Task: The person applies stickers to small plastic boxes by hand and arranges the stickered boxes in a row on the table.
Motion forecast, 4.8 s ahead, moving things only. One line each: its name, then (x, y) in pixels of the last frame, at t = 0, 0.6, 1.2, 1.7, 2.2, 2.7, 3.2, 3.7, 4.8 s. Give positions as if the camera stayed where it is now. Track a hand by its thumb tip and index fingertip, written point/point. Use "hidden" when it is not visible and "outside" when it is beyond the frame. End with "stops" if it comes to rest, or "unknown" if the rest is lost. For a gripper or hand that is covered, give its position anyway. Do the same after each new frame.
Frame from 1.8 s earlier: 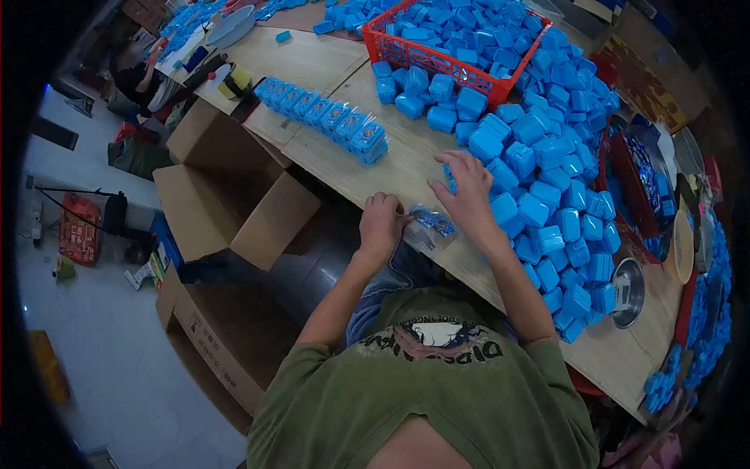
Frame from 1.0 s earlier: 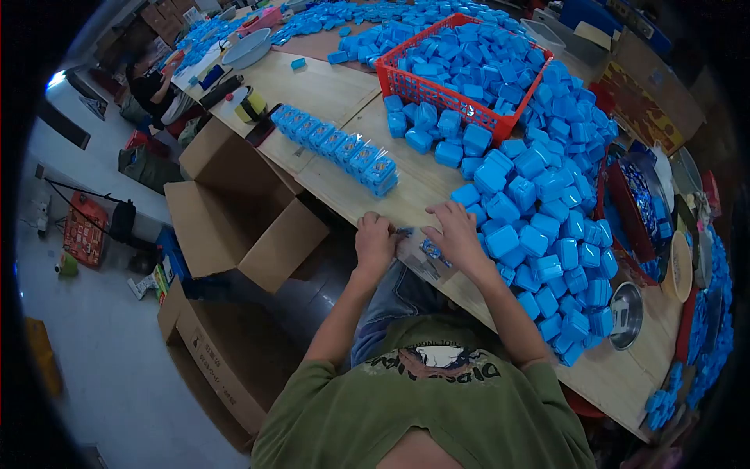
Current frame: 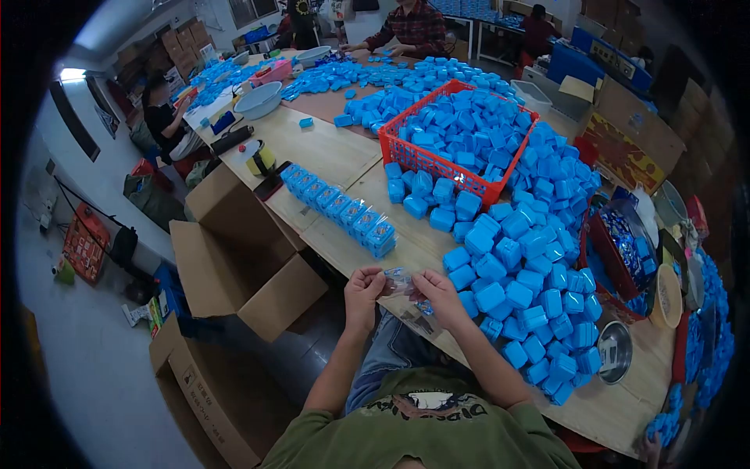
small blue plastic box: (422, 184) (422, 184) (422, 184) (422, 184) (406, 174) (405, 250) (419, 274) (415, 281) (403, 280)
clear printed sticker wrapper: (397, 281) (395, 284) (359, 281) (344, 274) (338, 267) (362, 265) (385, 281) (394, 283) (400, 280)
left hand: (382, 275)/(379, 268) (380, 284)/(369, 271) (353, 279)/(357, 276) (337, 277)/(340, 267) (332, 272)/(336, 262) (354, 271)/(359, 256) (376, 286)/(379, 269) (389, 283)/(389, 269) (409, 284)/(396, 269)
right hand: (413, 279)/(412, 285) (410, 277)/(411, 274) (396, 234)/(401, 230) (410, 186)/(428, 178) (403, 184)/(410, 161) (402, 269)/(400, 233) (419, 291)/(417, 259) (424, 296)/(410, 269) (427, 286)/(423, 292)

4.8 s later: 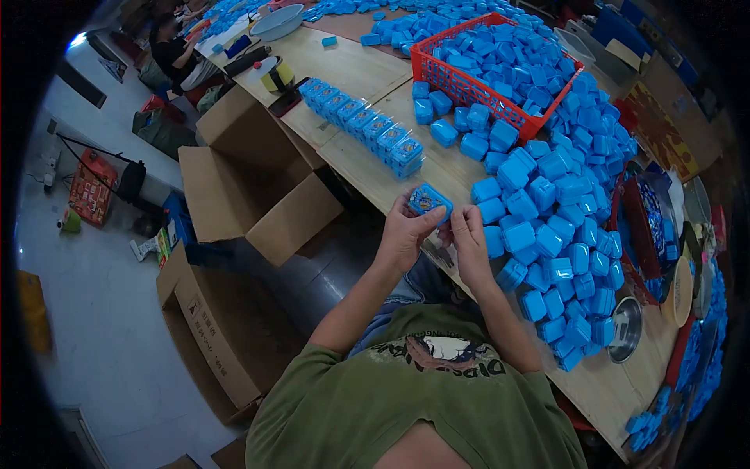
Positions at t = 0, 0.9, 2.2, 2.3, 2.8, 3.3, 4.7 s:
small blue plastic box: (430, 204) (426, 229) (421, 179) stops
small blue plastic box: (443, 132) (443, 132) (443, 132) (443, 132) (440, 133) (442, 156) (444, 156)
clear printed sticker wrapper: (427, 203) (426, 228) (422, 177) stops
clear printed sticker wrapper: hidden hidden (444, 234) (437, 233) (407, 213) (401, 213) (430, 215)
left hand: (438, 208)/(423, 190) (434, 245)/(435, 226) (443, 239)/(437, 214) (439, 239)/(432, 217) (414, 218)/(402, 200) (400, 208)/(397, 207) (418, 199)/(420, 202)
right hand: (457, 213)/(451, 219) (425, 255)/(426, 194) (438, 130)/(450, 117) (440, 130)/(449, 120) (445, 147)/(452, 131) (455, 157)/(461, 150) (444, 211)/(442, 214)

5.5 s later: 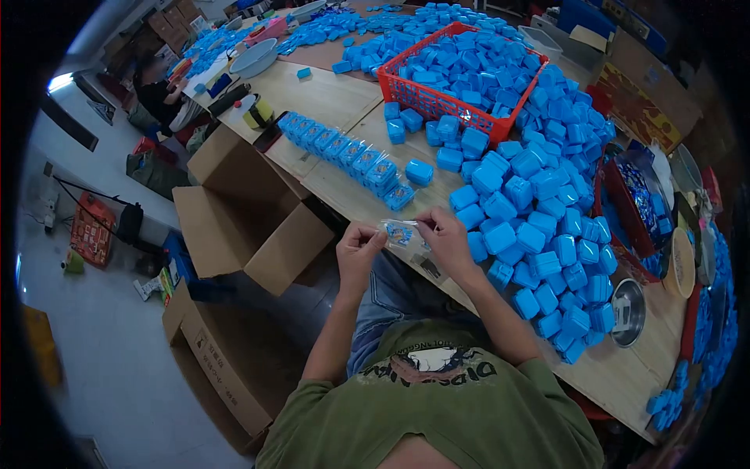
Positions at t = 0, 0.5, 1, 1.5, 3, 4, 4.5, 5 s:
small blue plastic box: (418, 172) (418, 172) (418, 172) (417, 180) (414, 227) (411, 230) (406, 234) (402, 249)
clear printed sticker wrapper: (401, 234) (377, 240) (347, 220) (354, 214) (391, 220) (407, 230) (405, 233) (402, 246)
left hand: (380, 234)/(379, 236) (360, 242)/(360, 242) (336, 230)/(338, 220) (344, 229)/(344, 213) (386, 224)/(378, 212) (423, 237)/(392, 207) (418, 239)/(393, 214) (410, 258)/(400, 224)
right hand: (419, 224)/(421, 221) (390, 236)/(390, 231) (424, 181)/(429, 163) (420, 198)/(427, 169) (424, 244)/(424, 212) (410, 259)/(439, 213) (412, 265)/(435, 211) (402, 275)/(401, 207)

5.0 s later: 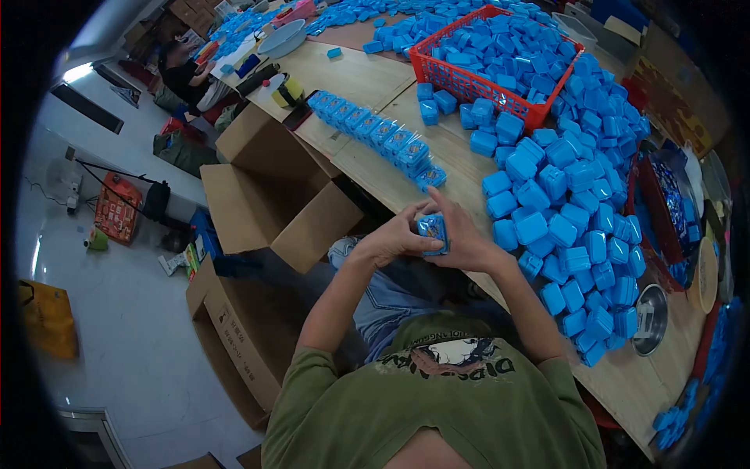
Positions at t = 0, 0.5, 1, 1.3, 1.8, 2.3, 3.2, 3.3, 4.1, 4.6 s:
small blue plastic box: (431, 232) (431, 165) stops
clear printed sticker wrapper: (431, 230) (432, 163) stops
clear printed sticker wrapper: hidden hidden hidden hidden (439, 230) (445, 235) (440, 212) (436, 209) (429, 205) (434, 219)
left hand: (439, 243)/(430, 207) (421, 209)/(407, 190) (424, 210)/(410, 186) (446, 233)/(437, 207) (427, 234)/(427, 223) (435, 242)/(430, 240) (424, 217)/(412, 200) (418, 215)/(407, 198) (410, 210)/(399, 191) (414, 218)/(403, 197)
right hand: (430, 259)/(432, 189) (415, 181)/(452, 137) (416, 177)/(456, 137) (457, 190)/(474, 167) (466, 224)/(470, 205) (453, 248)/(460, 233) (463, 220)/(453, 228) (466, 213)/(451, 222) (450, 211)/(444, 206) (437, 222)/(433, 210)

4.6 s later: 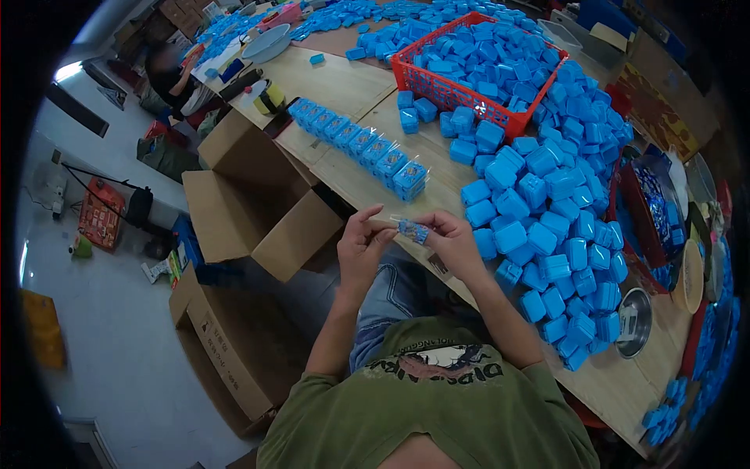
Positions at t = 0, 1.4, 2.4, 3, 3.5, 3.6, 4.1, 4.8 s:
small blue plastic box: (409, 120) (409, 120) (396, 115) (437, 207) (447, 223) (446, 225) (435, 232) (423, 225)
clear printed sticker wrapper: (411, 230) (342, 219) (335, 202) (390, 211) (406, 222) (408, 223) (416, 220) (404, 217)
left hand: (391, 230)/(380, 208) (338, 226)/(347, 219) (326, 211)/(333, 198) (378, 221)/(387, 203) (395, 230)/(404, 209) (398, 229)/(405, 208) (410, 225)/(399, 204) (417, 222)/(407, 210)
right hand: (414, 233)/(410, 221) (376, 194)/(377, 183) (400, 128)/(402, 101) (443, 233)/(439, 193) (452, 248)/(446, 212) (453, 248)/(446, 212) (436, 250)/(436, 217) (444, 241)/(444, 240)

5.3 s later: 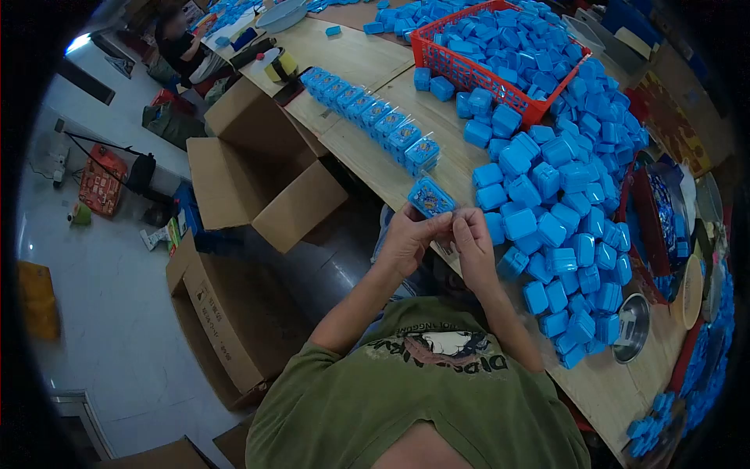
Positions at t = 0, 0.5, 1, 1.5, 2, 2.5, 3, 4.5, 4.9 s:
small blue plastic box: (432, 200) (433, 222) (440, 180) (431, 176) stops
clear printed sticker wrapper: (430, 200) (433, 220) (441, 179) (432, 175) stops
clear printed sticker wrapper: hidden hidden hidden hidden (446, 229) (421, 202) (400, 195) (394, 200) (389, 201)
left hand: (445, 215)/(440, 203) (441, 241)/(441, 224) (410, 225)/(409, 212) (417, 240)/(412, 224) (430, 234)/(425, 216) (420, 216)/(415, 202) (383, 198)/(386, 198) (373, 199)/(375, 200) (368, 210)/(364, 208)
right hand: (460, 221)/(454, 224) (435, 247)/(446, 193) (425, 194)/(459, 150) (421, 193)/(455, 149) (479, 203)/(500, 174) (429, 211)/(428, 211) (422, 200)/(415, 206) (404, 209)/(405, 203) (398, 191)/(402, 186)

